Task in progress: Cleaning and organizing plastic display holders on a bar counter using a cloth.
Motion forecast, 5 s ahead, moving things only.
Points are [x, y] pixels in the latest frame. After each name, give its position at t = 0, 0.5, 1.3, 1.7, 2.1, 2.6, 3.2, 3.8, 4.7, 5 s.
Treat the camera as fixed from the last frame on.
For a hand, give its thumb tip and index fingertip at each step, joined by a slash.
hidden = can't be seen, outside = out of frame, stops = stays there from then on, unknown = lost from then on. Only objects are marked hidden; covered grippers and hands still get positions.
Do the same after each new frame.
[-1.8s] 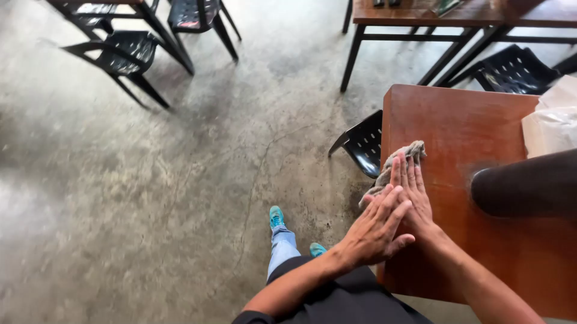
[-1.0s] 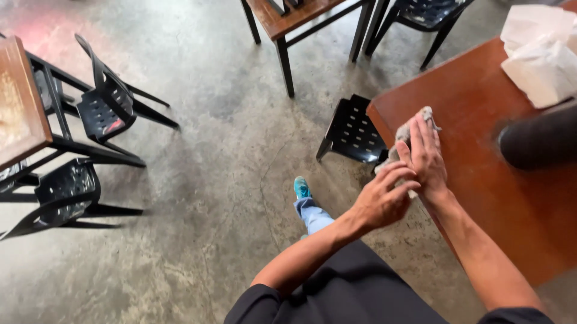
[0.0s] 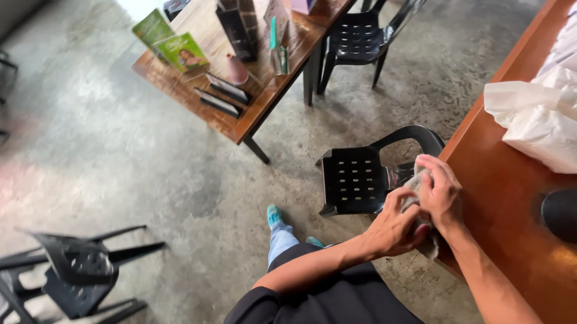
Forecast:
grey cleaning cloth: [417, 196] [386, 221] [393, 169] [395, 165] [384, 168] [399, 165] [403, 131] [449, 94] [452, 64] [448, 61]
left hand: [425, 229]/[424, 213] [361, 230]/[371, 219] [335, 189]/[347, 187] [361, 170]/[390, 160] [401, 169]/[428, 151] [404, 163]/[434, 145] [406, 120]/[418, 115] [454, 70]/[464, 67] [433, 52]/[459, 51] [434, 48]/[455, 50]
right hand: [427, 172]/[421, 160] [416, 205]/[413, 198] [433, 174]/[426, 168] [432, 173]/[427, 167] [412, 167]/[408, 164] [413, 167]/[411, 162] [405, 141]/[411, 141] [413, 93]/[444, 86] [424, 67]/[453, 55] [422, 66]/[449, 53]

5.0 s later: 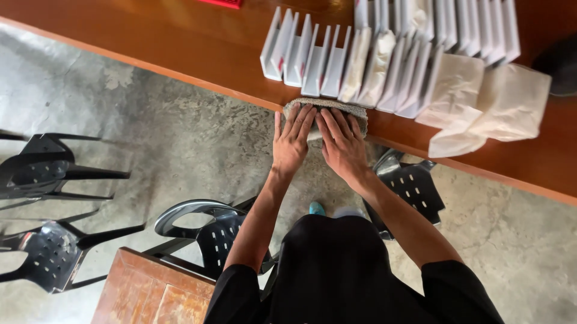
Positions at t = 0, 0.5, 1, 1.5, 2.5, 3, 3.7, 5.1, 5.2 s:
grey cleaning cloth: [325, 115] [304, 103] [271, 84] outside outside outside [232, 6] [247, 46] [246, 41]
left hand: [301, 129]/[313, 109] [294, 117]/[290, 93] [269, 90]/[261, 72] outside outside outside [228, 33]/outside [222, 61]/[237, 37] [220, 57]/[235, 38]
right hand: [325, 142]/[319, 116] [304, 128]/[302, 103] [276, 131]/[271, 82] [172, 42]/outside outside outside [225, 35]/[239, 0] [227, 55]/[250, 38] [227, 49]/[250, 30]

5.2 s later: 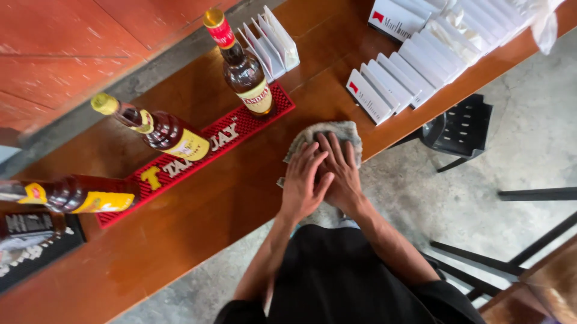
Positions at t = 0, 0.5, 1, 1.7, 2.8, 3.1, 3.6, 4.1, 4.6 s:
grey cleaning cloth: [325, 147] [338, 141] [404, 153] [360, 142] [322, 106] [314, 170] [313, 153] [396, 137] [466, 184]
white plastic Marlboro holder: [369, 95] [369, 95] [377, 91] [354, 181] [323, 202] [325, 222] [296, 193] [345, 148] [406, 178]
left hand: [331, 174]/[324, 151] [352, 136]/[347, 116] [411, 113]/[367, 58] [367, 215]/[349, 140] [333, 238]/[303, 170] [331, 261]/[303, 187] [318, 223]/[271, 172] [379, 189]/[350, 120] [451, 226]/[460, 152]
right hand: [311, 176]/[311, 144] [331, 171]/[331, 143] [430, 157]/[415, 148] [381, 152]/[356, 150] [321, 135]/[311, 125] [330, 194]/[318, 181] [300, 181]/[290, 161] [381, 160]/[381, 142] [492, 193]/[456, 172]

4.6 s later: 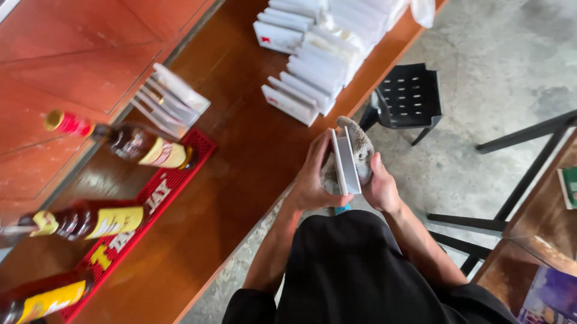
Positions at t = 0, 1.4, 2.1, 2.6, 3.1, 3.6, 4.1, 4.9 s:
grey cleaning cloth: [358, 153] [480, 22] outside outside outside outside outside outside
white plastic Marlboro holder: [345, 162] [447, 34] outside outside outside outside outside outside
left hand: [350, 197]/[327, 130] [443, 44]/[437, 32] outside outside outside outside outside outside/[180, 1]
right hand: [379, 152]/[347, 145] [476, 36]/[469, 21] outside outside outside outside outside outside

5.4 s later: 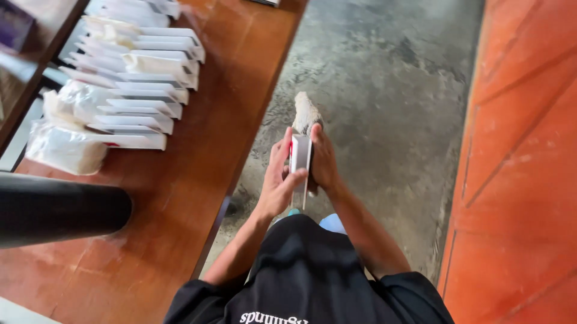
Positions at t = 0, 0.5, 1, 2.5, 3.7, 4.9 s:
grey cleaning cloth: [307, 117] [283, 75] [256, 56] [272, 68] [259, 61] [252, 42]
white plastic Marlboro holder: [300, 162] [273, 79] [269, 79] [256, 60] [229, 71] [259, 59]
left hand: [303, 172]/[290, 132] [280, 81]/[246, 68] [269, 69]/[231, 73] [242, 66]/[226, 54] [220, 72]/[203, 70] [267, 57]/[242, 49]
right hand: [317, 129]/[301, 137] [300, 90]/[276, 79] [282, 57]/[249, 52] [267, 53]/[250, 61] [261, 95]/[255, 82] [264, 44]/[242, 47]

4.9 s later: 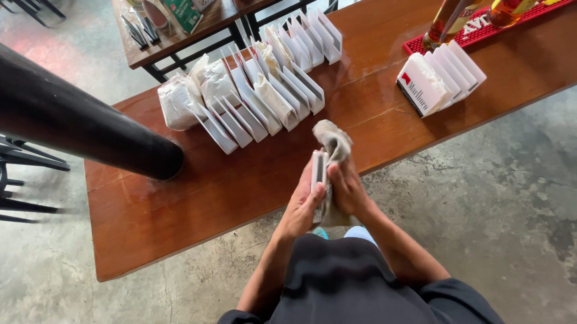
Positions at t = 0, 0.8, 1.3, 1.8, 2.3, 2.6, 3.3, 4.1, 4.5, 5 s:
grey cleaning cloth: [334, 153] [321, 163] [336, 150] [345, 192] [387, 145] [386, 146] [424, 141] [483, 133] [483, 131] [478, 132]
white plastic Marlboro holder: [319, 176] [297, 160] [321, 164] [324, 155] [351, 164] [346, 158] [396, 120] [409, 84] stops
left hand: [320, 184]/[318, 153] [295, 160]/[290, 142] [333, 186]/[305, 150] [340, 172]/[293, 137] [337, 168]/[329, 148] [343, 165]/[327, 142] [403, 129]/[375, 94] [417, 86]/[387, 61] [418, 118]/[385, 59] [418, 123]/[389, 65]
right hand: [336, 166]/[326, 146] [317, 190]/[308, 174] [360, 160]/[320, 151] [343, 184]/[337, 170] [387, 161]/[376, 153] [362, 176]/[370, 145] [404, 150]/[412, 142] [481, 129]/[479, 122] [479, 125]/[476, 119] [473, 128]/[469, 123]

